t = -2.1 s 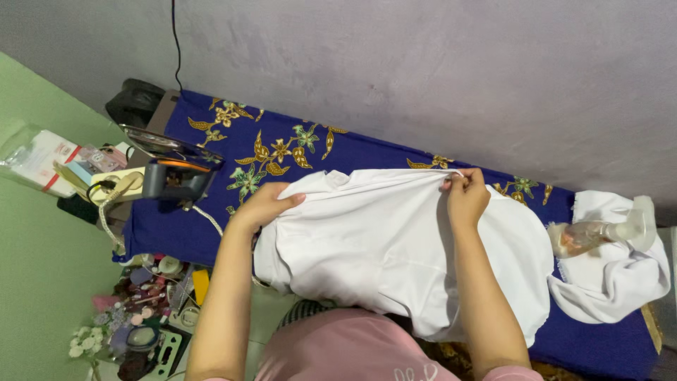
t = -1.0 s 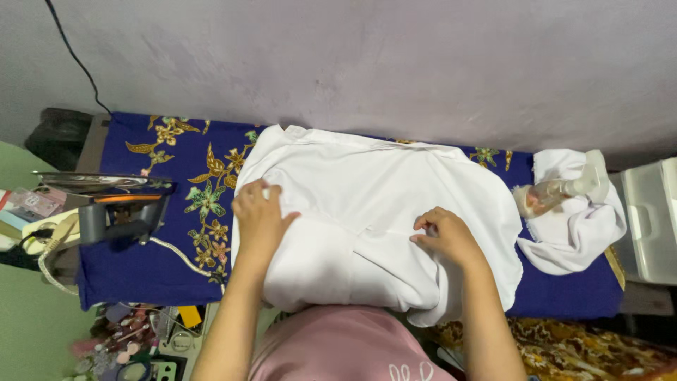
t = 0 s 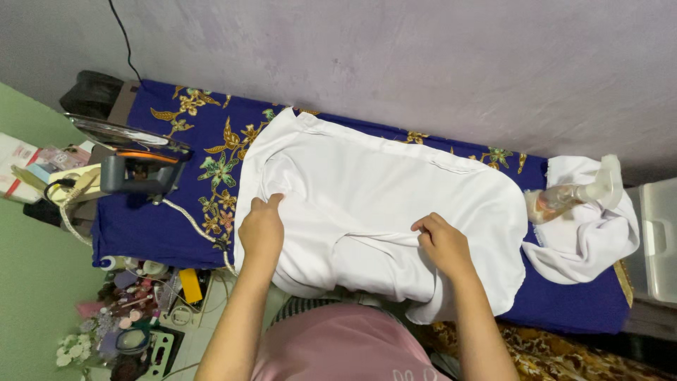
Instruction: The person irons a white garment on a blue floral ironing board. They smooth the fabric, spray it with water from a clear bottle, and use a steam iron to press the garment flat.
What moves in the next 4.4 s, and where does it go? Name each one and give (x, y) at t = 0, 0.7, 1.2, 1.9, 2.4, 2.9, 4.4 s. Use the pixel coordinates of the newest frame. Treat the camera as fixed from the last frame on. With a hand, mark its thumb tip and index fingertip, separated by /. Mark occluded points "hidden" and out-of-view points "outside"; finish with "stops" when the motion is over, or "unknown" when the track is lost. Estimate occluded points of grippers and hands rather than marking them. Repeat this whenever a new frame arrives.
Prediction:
white collared shirt: (379, 214) (384, 222) (378, 214) (387, 234) stops
clear spray bottle: (571, 196) (571, 196) (571, 196) (571, 196) (571, 196) (596, 210) (459, 325)
left hand: (271, 209)/(279, 196) (362, 198)/(345, 166) (338, 202)/(330, 171) (379, 230)/(381, 190) (445, 248)/(461, 224) (454, 227)/(459, 210) (418, 228)/(425, 226)
right hand: (423, 235)/(415, 231) (395, 199)/(416, 175) (371, 193)/(379, 162) (405, 220)/(414, 191) (557, 223)/(594, 237) (582, 201)/(619, 201) (477, 285)/(463, 286)

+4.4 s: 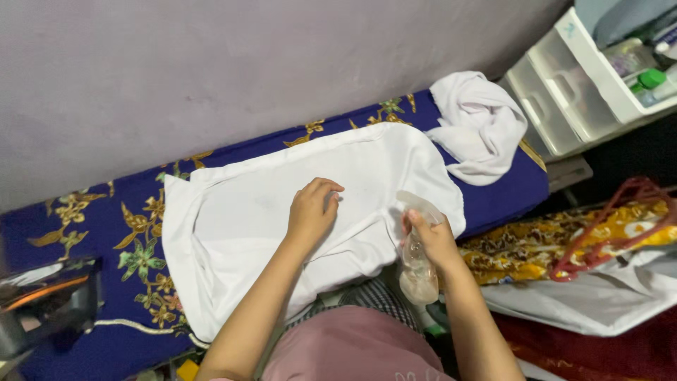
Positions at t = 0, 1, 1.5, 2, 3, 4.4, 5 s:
clear spray bottle: (418, 254) (504, 165) (465, 173) stops
grey and orange iron: (44, 302) (44, 302) (44, 302) (44, 302) (212, 144) (314, 194) (279, 211)
left hand: (335, 198)/(340, 192) (436, 216)/(438, 191) (305, 235)/(300, 223) (156, 320)/(155, 322) (175, 324)/(185, 306) (180, 244)/(152, 238) (181, 225)/(164, 222)
right hand: (409, 213)/(403, 221) (479, 167)/(509, 152) (386, 194)/(396, 179) (159, 276)/(143, 269) (125, 218)/(131, 205) (270, 221)/(292, 199) (228, 240)/(249, 217)

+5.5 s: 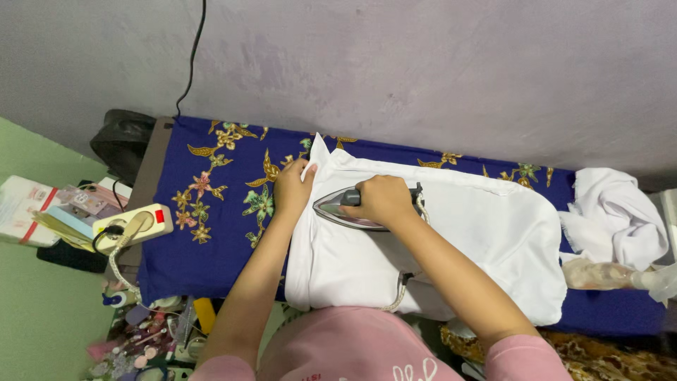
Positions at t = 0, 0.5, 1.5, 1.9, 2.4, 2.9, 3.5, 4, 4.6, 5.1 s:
grey and orange iron: (367, 207) (384, 200) (413, 204) (444, 212) (438, 210) (428, 213) (412, 216) (408, 205) (398, 210) (392, 218)
left hand: (314, 166)/(307, 168) (320, 166)/(307, 164) (313, 163)/(303, 163) (355, 199)/(343, 168) (372, 221)/(350, 182) (363, 229)/(344, 187) (315, 185)/(316, 168) (318, 221)/(309, 212) (324, 227)/(317, 209) (320, 212)/(315, 202)
right hand: (342, 213)/(367, 202) (359, 191)/(387, 191) (392, 189)/(419, 195) (422, 197)/(448, 203) (414, 202)/(440, 203) (403, 209)/(430, 208) (391, 216)/(414, 212) (386, 203)/(411, 199) (375, 204)/(404, 200) (372, 220)/(392, 210)

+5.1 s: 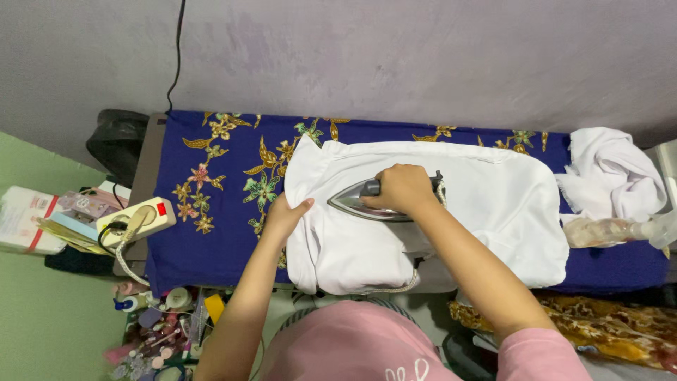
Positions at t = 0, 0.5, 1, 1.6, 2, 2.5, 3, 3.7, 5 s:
grey and orange iron: (382, 199) (370, 205) (373, 204) (359, 194) (354, 203) (368, 186) (384, 175) (404, 179) (436, 198)
left hand: (311, 201)/(305, 191) (304, 190)/(291, 188) (297, 177)/(287, 171) (300, 172)/(290, 169) (305, 169)/(295, 156) (306, 167)/(308, 149) (298, 169)/(303, 151) (304, 171)/(299, 150) (355, 200)/(338, 171)
right hand: (363, 203)/(383, 192) (349, 212)/(371, 200) (351, 209)/(376, 202) (335, 193)/(365, 188) (328, 202)/(355, 197) (344, 183)/(374, 180) (359, 167)/(387, 168) (381, 170)/(410, 170) (414, 203)/(439, 194)

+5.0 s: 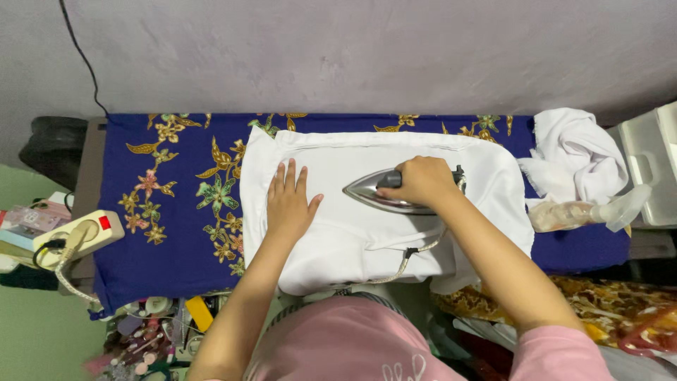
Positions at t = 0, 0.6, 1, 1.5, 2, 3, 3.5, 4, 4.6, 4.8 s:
grey and orange iron: (401, 190) (406, 188) (425, 199) (422, 198) (416, 195) (412, 201) (411, 193) (413, 169) (402, 171) (420, 174)
left hand: (322, 196)/(303, 167) (372, 259)/(368, 253) (371, 243)/(367, 241) (378, 240)/(380, 237) (380, 257)/(375, 253) (336, 201)/(325, 178) (318, 184)/(315, 162) (335, 172)/(314, 149) (318, 169)/(308, 143) (333, 169)/(327, 140)
right hand: (379, 197)/(405, 186) (386, 192)/(410, 182) (406, 210)/(423, 189) (400, 207)/(421, 189) (399, 208)/(415, 188) (394, 214)/(409, 195) (395, 206)/(412, 188) (390, 162)/(417, 159) (379, 164)/(404, 159) (399, 162)/(422, 162)

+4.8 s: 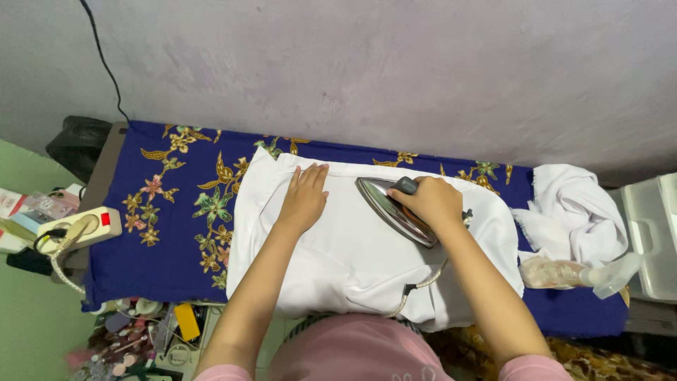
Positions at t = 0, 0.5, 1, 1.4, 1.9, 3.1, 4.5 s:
white collared shirt: (372, 241) (372, 241) (372, 241) (372, 241) (372, 241) (372, 241) (350, 244)
grey and orange iron: (407, 210) (385, 186) (372, 184) (356, 181) (338, 175) (350, 180) (332, 182)
left hand: (326, 194)/(323, 165) (318, 197)/(314, 176) (297, 187)/(293, 169) (276, 183)/(281, 167) (271, 187)/(275, 163) (279, 165)/(281, 156) (277, 159)/(269, 158)
right hand: (387, 195)/(411, 199) (363, 175)/(389, 169) (350, 180)/(377, 172) (333, 177)/(361, 171) (314, 171)/(341, 163) (326, 173)/(353, 168) (311, 177)/(336, 174)

